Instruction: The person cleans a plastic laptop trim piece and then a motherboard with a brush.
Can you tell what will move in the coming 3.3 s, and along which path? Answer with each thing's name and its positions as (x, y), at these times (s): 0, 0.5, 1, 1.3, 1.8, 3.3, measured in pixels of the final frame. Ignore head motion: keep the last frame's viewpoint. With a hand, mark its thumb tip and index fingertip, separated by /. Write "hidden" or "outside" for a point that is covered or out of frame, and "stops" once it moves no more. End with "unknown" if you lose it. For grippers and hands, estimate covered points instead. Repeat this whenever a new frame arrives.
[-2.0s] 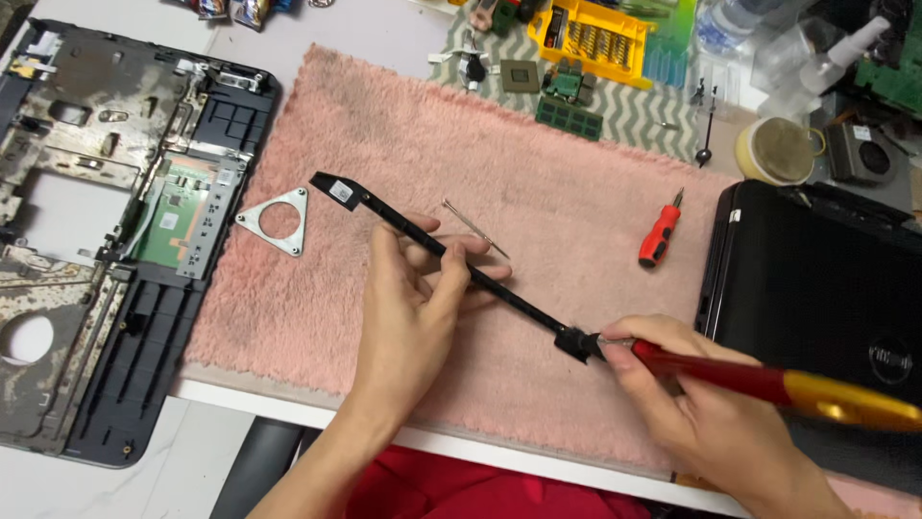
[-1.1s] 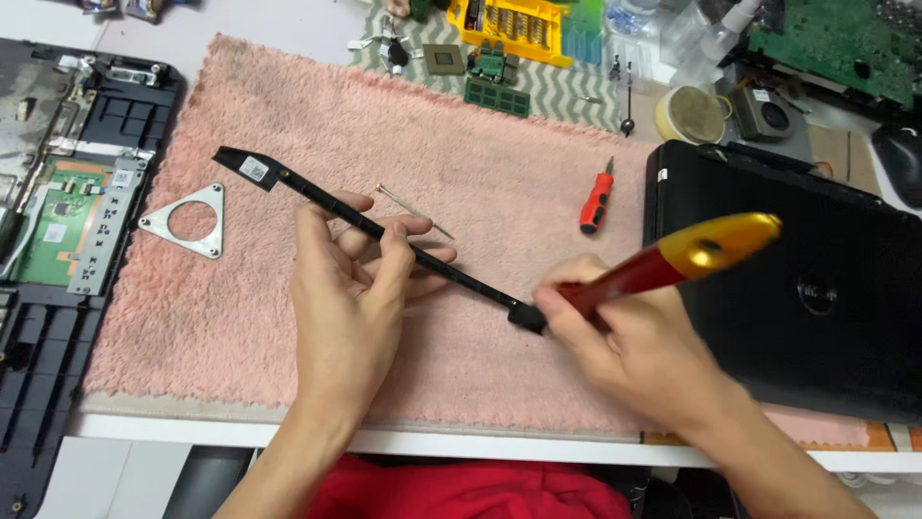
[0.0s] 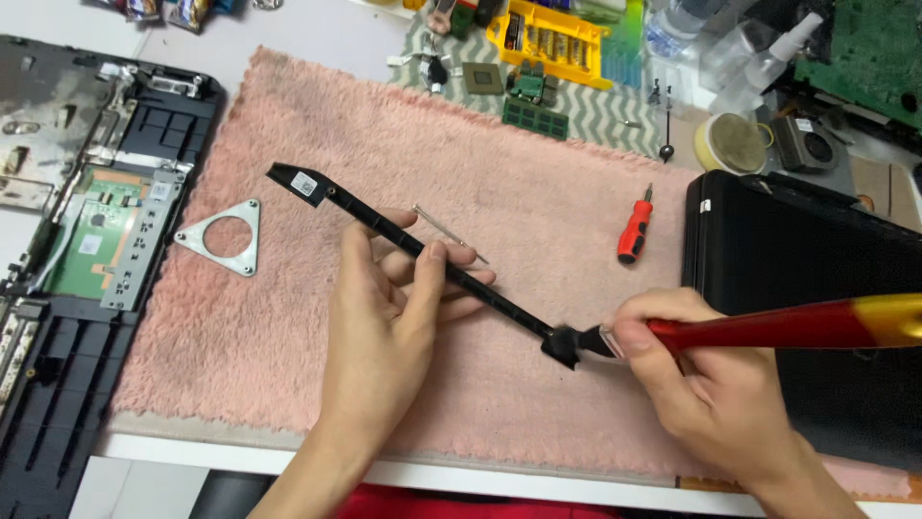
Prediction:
long black plastic laptop trim strip: (429, 259) (434, 256) (435, 256) (438, 259) (492, 282) (545, 354)
brush with red and yellow handle: (749, 329) (704, 299) (703, 317) (694, 311) (684, 298) (734, 402)
left hand: (435, 248)/(417, 232) (437, 248)/(423, 226) (443, 248)/(431, 227) (443, 251)/(433, 232) (493, 256)/(512, 245) (505, 455)/(530, 451)
right hand: (633, 329)/(620, 333) (569, 317)/(563, 322) (564, 324)/(559, 326) (558, 317)/(558, 323) (611, 341)/(596, 340) (581, 393)/(581, 373)

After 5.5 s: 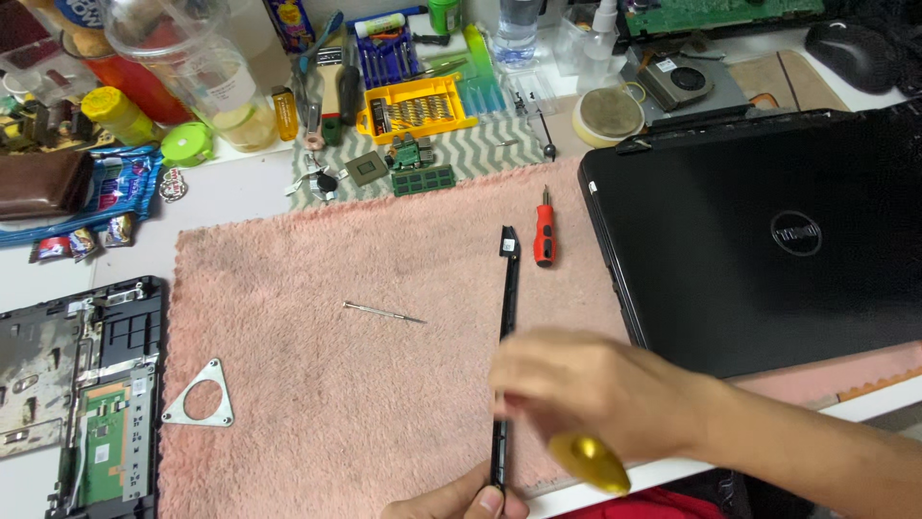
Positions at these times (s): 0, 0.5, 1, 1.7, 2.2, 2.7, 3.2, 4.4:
brush with red and yellow handle: (555, 432) (685, 400) (659, 422) (638, 412) (641, 343) (642, 389) (633, 412) (642, 435)
right hand: (509, 396)/(493, 386) (544, 425)/(527, 414) (533, 414)/(519, 397) (523, 418)/(515, 407) (525, 370)/(513, 357) (530, 374)/(507, 363) (544, 373)/(513, 373) (523, 416)/(503, 405)

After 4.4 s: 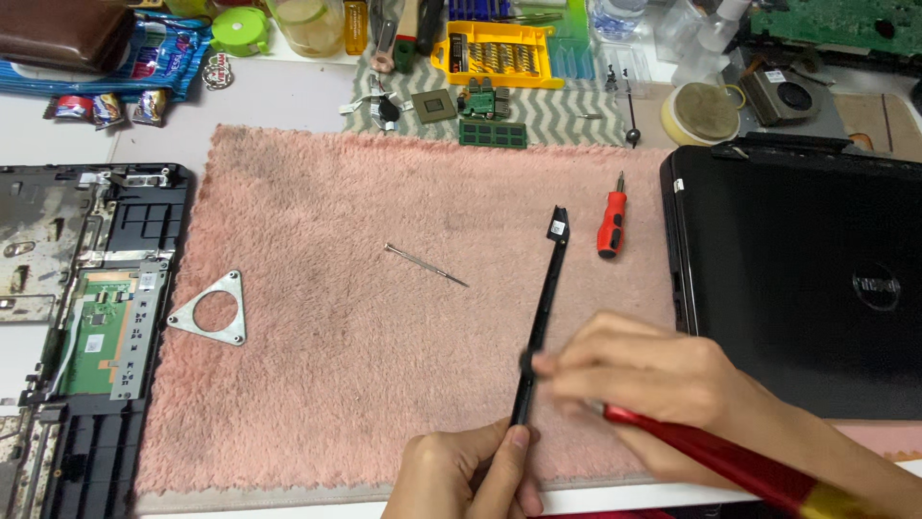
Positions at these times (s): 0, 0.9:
long black plastic laptop trim strip: (529, 360) (525, 382)
brush with red and yellow handle: (706, 451) (795, 354)
left hand: (526, 430)/(533, 504) (514, 469)/(540, 436)
right hand: (567, 401)/(547, 385) (647, 341)/(654, 317)

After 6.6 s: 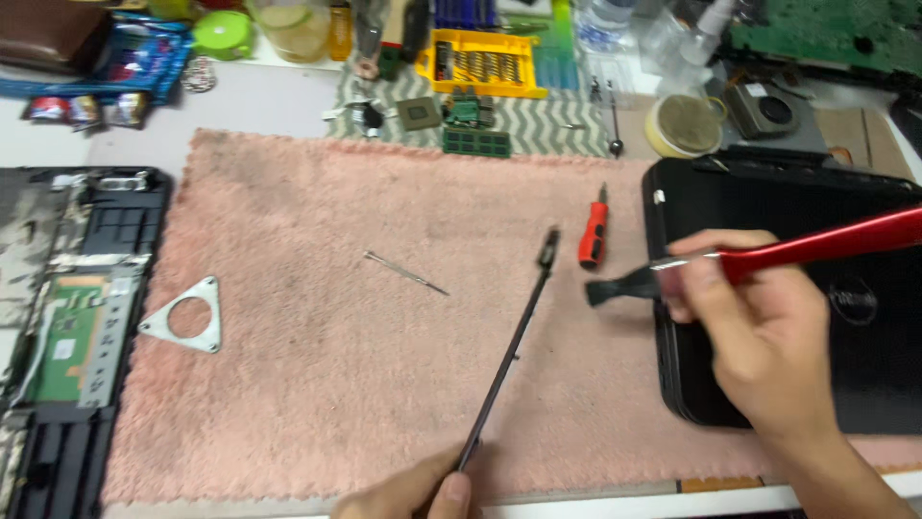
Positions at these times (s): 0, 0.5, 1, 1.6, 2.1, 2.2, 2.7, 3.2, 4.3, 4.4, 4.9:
long black plastic laptop trim strip: (501, 375) (474, 370) (489, 382) (454, 367) (448, 381) (449, 380) (451, 367) (447, 357) (420, 382) (420, 381) (431, 369)
brush with red and yellow handle: (771, 255) (759, 205) (648, 194) (602, 387) (524, 466) (524, 435) (708, 332) (743, 364) (524, 407) (528, 456) (546, 438)
left hand: (450, 473)/(460, 433) (457, 430)/(445, 378) (416, 490)/(436, 481) (403, 490)/(376, 478) (394, 504)/(379, 472) (398, 495)/(375, 472) (372, 479)/(359, 451) (366, 487)/(371, 451) (378, 517)/(357, 516) stops
right hand: (696, 263)/(679, 253) (648, 234)/(642, 226) (569, 237)/(570, 237) (483, 397)/(483, 374) (411, 501)/(410, 466) (420, 479)/(417, 451) (612, 364)/(599, 350) (664, 368)/(650, 355) (440, 454)/(436, 447) (435, 472)/(434, 453) (441, 476)/(434, 466)

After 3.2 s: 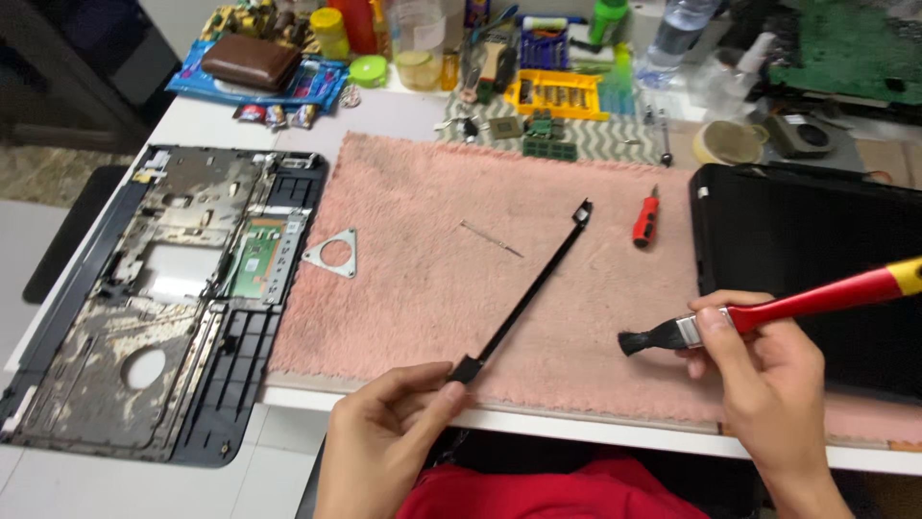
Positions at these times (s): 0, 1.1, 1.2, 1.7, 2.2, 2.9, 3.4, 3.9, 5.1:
brush with red and yellow handle: (778, 308) (592, 318) (595, 353) (609, 344) (640, 374) (621, 340) (609, 331) (634, 344) (633, 314)
left hand: (456, 393)/(458, 372) (468, 409)/(452, 407) (469, 408)/(453, 406) (469, 408)/(455, 406) (489, 392)/(484, 379) (486, 391)/(482, 376) (489, 391)/(483, 382) (490, 395)/(484, 383) (474, 368)/(477, 350)
right hand: (709, 315)/(697, 308) (521, 361)/(515, 362) (516, 373)/(514, 364) (521, 376)/(513, 376) (549, 370)/(541, 355) (523, 358)/(521, 348) (523, 353)/(518, 337) (535, 353)/(531, 334) (536, 335)/(534, 323)

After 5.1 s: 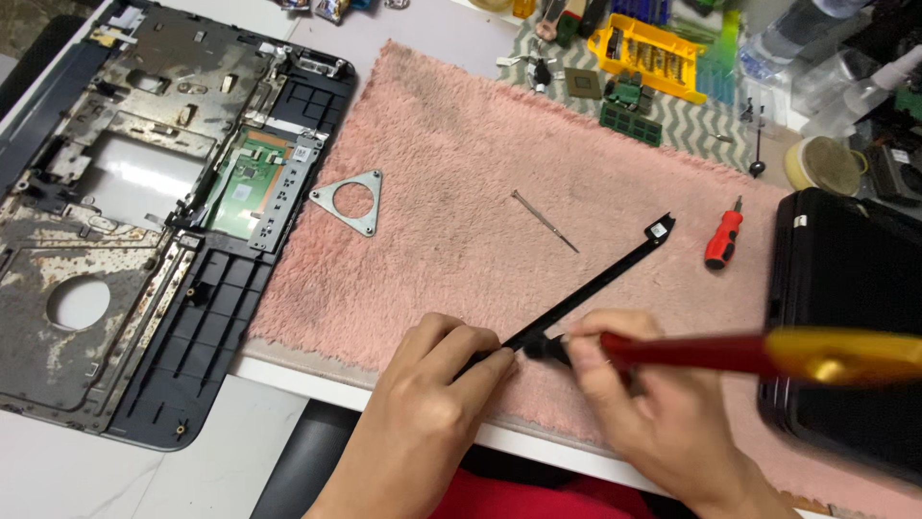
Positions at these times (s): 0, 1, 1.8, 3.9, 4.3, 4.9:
long black plastic laptop trim strip: (565, 307) (560, 305) (571, 295) hidden hidden (573, 367)
brush with red and yellow handle: (720, 353) (721, 336) (776, 280) (838, 174) (761, 278) (669, 253)
right hand: (586, 348)/(583, 331) (606, 324)/(605, 311) (636, 287)/(627, 287) (749, 220)/(743, 247) (722, 307)/(711, 268) (704, 291)/(710, 236)

